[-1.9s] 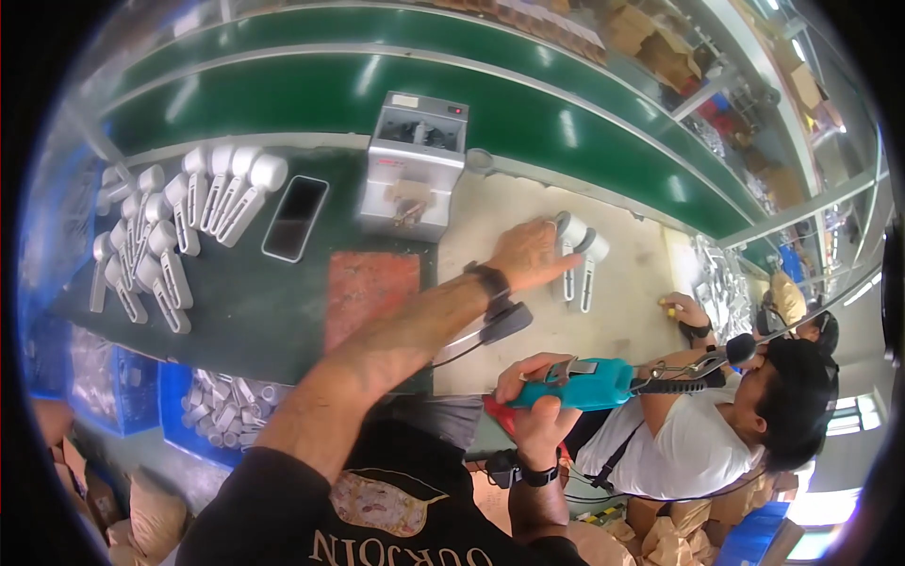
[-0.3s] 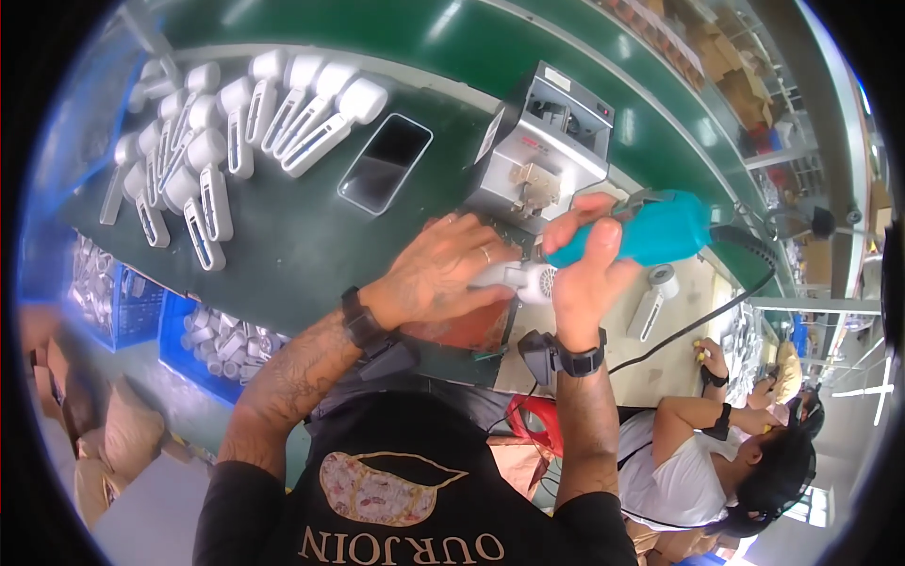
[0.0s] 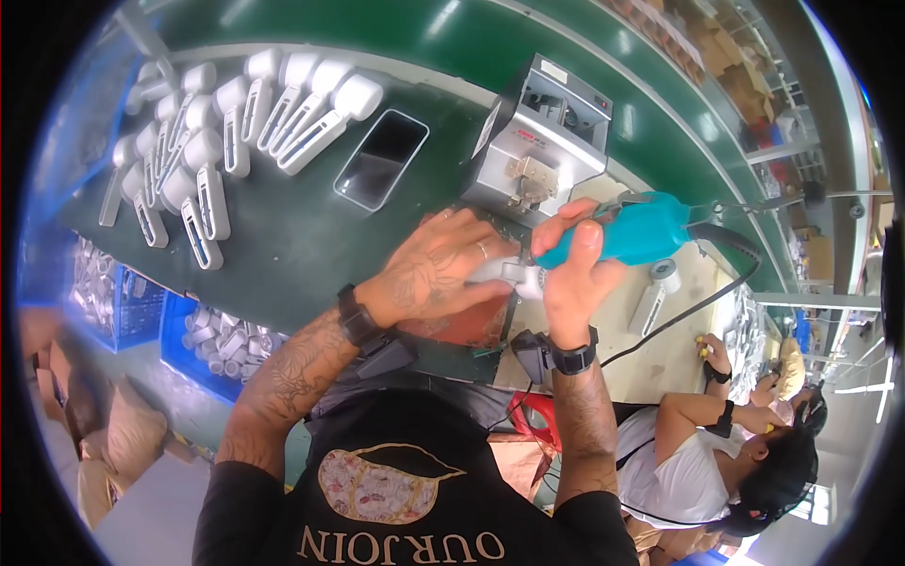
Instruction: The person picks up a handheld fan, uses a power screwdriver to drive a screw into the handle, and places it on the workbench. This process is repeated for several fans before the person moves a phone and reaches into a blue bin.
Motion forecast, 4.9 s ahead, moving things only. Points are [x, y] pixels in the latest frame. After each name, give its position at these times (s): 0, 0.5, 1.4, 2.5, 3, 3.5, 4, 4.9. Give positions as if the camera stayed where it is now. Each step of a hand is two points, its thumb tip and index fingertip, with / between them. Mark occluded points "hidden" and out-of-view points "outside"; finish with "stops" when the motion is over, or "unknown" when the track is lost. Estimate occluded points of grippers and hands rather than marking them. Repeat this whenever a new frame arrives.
teal power screwdriver: [622, 236] [617, 222] [627, 267] [654, 374] [633, 382] [647, 427] [688, 376] [637, 223]
white handheld fan: [506, 276] [507, 275] [506, 273] [334, 167] [185, 125] [158, 140] stops
white handheld fan: [656, 293] [656, 293] [656, 293] [656, 293] [656, 293] [656, 293] [558, 285] [515, 275]
left hand: [501, 291]/[505, 256] [503, 290]/[507, 254] [492, 277]/[507, 253] [302, 209]/[290, 174] [219, 91]/[201, 65] [661, 304]/[646, 279] [530, 285]/[532, 266] [503, 289]/[513, 252]
right hand: [590, 223]/[565, 210] [591, 208]/[565, 205] [606, 259]/[578, 232] [693, 401]/[647, 343] [620, 401]/[593, 341] [631, 446]/[611, 386] [679, 388]/[639, 325] [609, 207]/[579, 189]

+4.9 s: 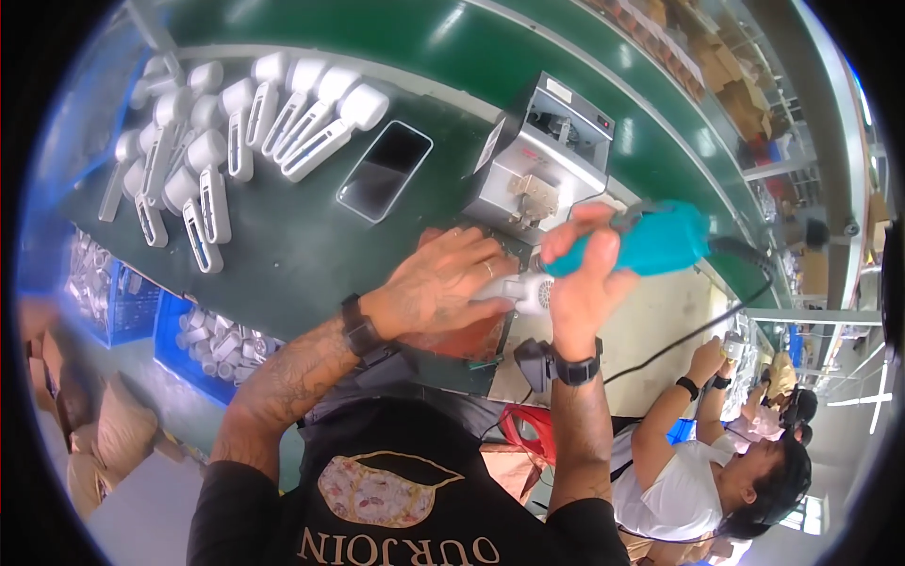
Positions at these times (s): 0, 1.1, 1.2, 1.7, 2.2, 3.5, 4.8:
teal power screwdriver: [632, 245] [628, 224] [633, 197] [637, 259] [616, 295] [613, 357] [592, 371]
white handheld fan: [163, 140] [163, 140] [163, 140] [163, 140] [163, 140] [163, 140] [152, 195]
white handheld fan: [146, 205] [146, 205] [146, 205] [146, 205] [146, 205] [146, 205] [136, 225]
left hand: [499, 305]/[510, 269] [500, 306]/[506, 270] [497, 301]/[508, 265] [491, 295]/[510, 264] [492, 302]/[510, 269] [231, 228]/[194, 219] [159, 230]/[146, 221]
right hand: [606, 229]/[577, 210] [598, 203]/[573, 193] [607, 171]/[584, 162] [614, 241]/[580, 228] [588, 289]/[564, 264] [640, 365]/[588, 327] [598, 379]/[560, 337]

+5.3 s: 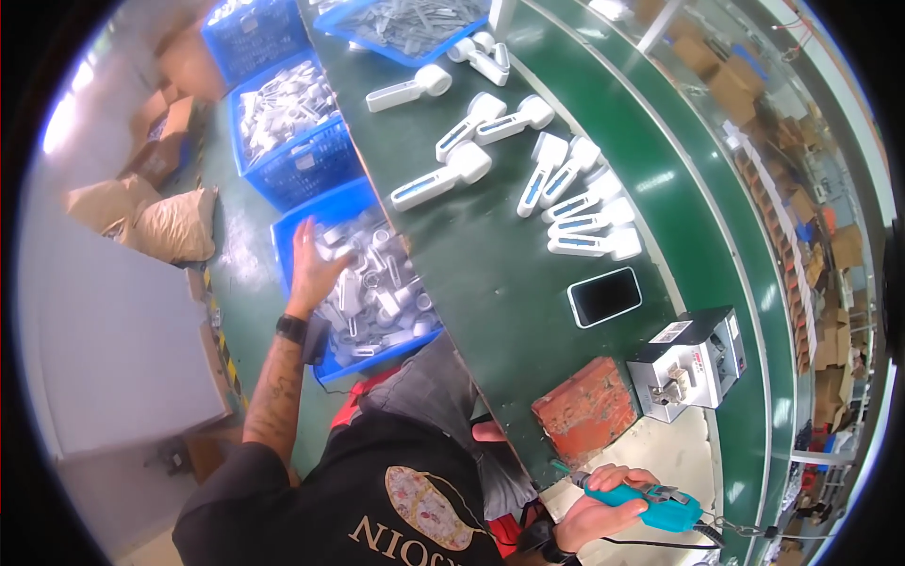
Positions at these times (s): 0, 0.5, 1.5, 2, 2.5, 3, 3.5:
teal power screwdriver: [643, 501] [638, 513] [630, 525] [655, 505] [655, 515] [637, 511] [652, 456]
bunch of five white fans: [578, 198] [578, 198] [573, 193] [360, 232] hidden hidden hidden
left hand: [348, 255]/[323, 221] [485, 148]/[484, 133] [571, 251]/[572, 202] [362, 282]/[344, 254] [570, 301]/[575, 263] [622, 287]/[622, 272] [628, 250]/[634, 275]
right hand: [648, 507]/[635, 470] [639, 517]/[627, 481] [634, 529]/[625, 493] [660, 510]/[649, 472] [659, 511]/[668, 481] [640, 498]/[660, 491] [592, 494]/[619, 497]

